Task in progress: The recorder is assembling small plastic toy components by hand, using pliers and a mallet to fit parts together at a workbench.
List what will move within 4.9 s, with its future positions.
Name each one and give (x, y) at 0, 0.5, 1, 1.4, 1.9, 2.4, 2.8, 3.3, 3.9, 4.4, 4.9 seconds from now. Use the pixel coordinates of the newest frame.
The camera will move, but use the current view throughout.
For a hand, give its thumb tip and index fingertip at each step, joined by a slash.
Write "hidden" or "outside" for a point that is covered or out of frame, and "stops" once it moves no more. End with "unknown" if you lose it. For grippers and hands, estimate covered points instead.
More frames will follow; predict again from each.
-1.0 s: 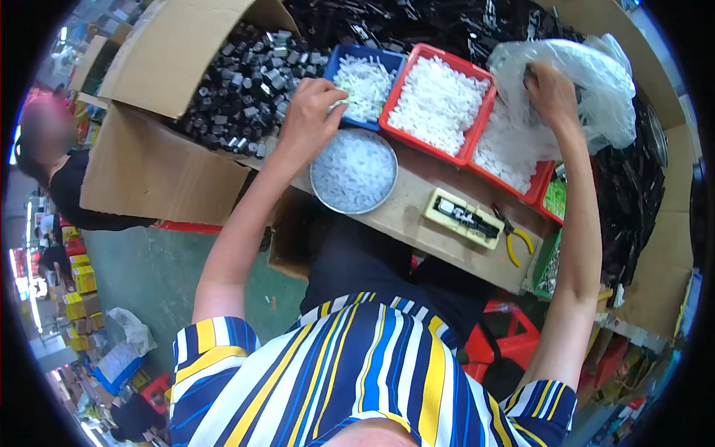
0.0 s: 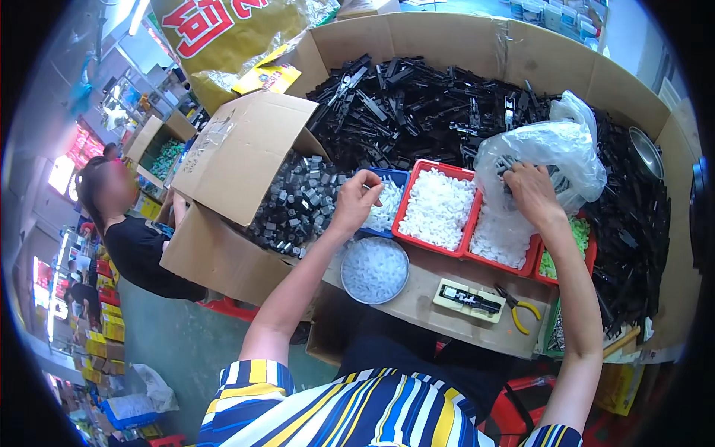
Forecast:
small white plastic pin: (372, 189) (388, 205) (381, 237) (391, 248) (404, 263) (418, 278) (434, 294) (459, 303) (471, 301) hidden hidden
gray plastic toy part: hidden hidden hidden (539, 219) (521, 270) (459, 287) (459, 295) (477, 302) (480, 308) stops
left hand: (381, 188)/(379, 187) (392, 208)/(393, 198) (372, 240)/(373, 232) (368, 264)/(369, 259) (376, 268)/(377, 264) (403, 280)/(406, 272) (430, 292)/(433, 285) (456, 310)/(460, 296) (467, 301)/(467, 297) (465, 302)/(470, 289) (470, 303)/(475, 292)
right hand: (515, 186)/(510, 185) (519, 178)/(514, 168) (533, 184)/(530, 172) (534, 230)/(540, 216) (518, 278)/(525, 267) (461, 295)/(465, 284) (464, 302)/(467, 291) (484, 311)/(487, 299) (485, 324)/(485, 313) (503, 313)/(504, 300) (497, 313)/(497, 302)

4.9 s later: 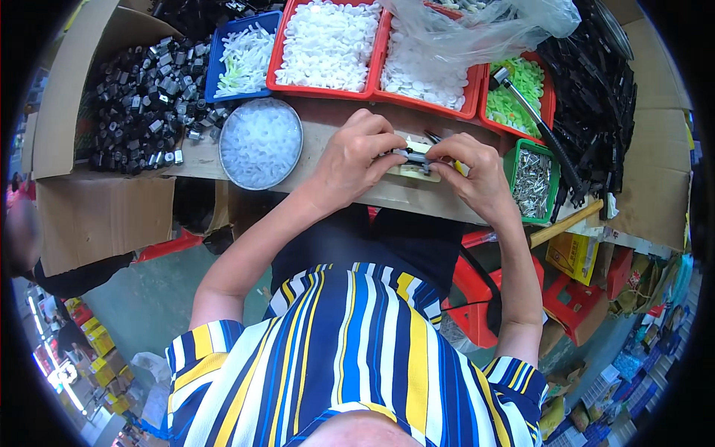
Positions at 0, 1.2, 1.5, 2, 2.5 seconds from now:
long black plastic shell piece: hidden hidden hidden (560, 121) (409, 138)
left hand: (396, 158)/(400, 144) (397, 160)/(400, 147) (383, 152)/(384, 141) (396, 146)/(397, 133) (376, 106)/(392, 120)
right hand: (435, 168)/(433, 154) (558, 93)/(565, 96) (563, 98)/(567, 103) (572, 140)/(571, 139) (445, 176)/(448, 158)

